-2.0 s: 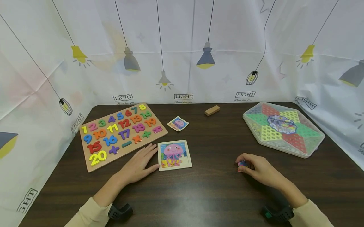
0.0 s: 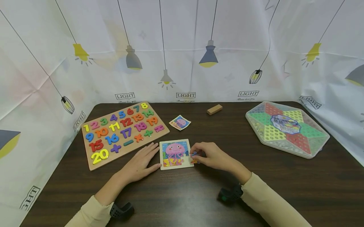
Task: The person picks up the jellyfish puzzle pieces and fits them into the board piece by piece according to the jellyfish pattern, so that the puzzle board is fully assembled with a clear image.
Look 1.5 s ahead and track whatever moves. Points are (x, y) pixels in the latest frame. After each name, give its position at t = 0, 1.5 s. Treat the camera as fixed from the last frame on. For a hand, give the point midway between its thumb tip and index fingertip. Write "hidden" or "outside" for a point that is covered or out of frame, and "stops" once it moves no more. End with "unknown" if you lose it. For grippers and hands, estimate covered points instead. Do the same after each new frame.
blue and orange jigsaw piece: (195, 158) (184, 160)
right hand: (197, 155) (187, 157)

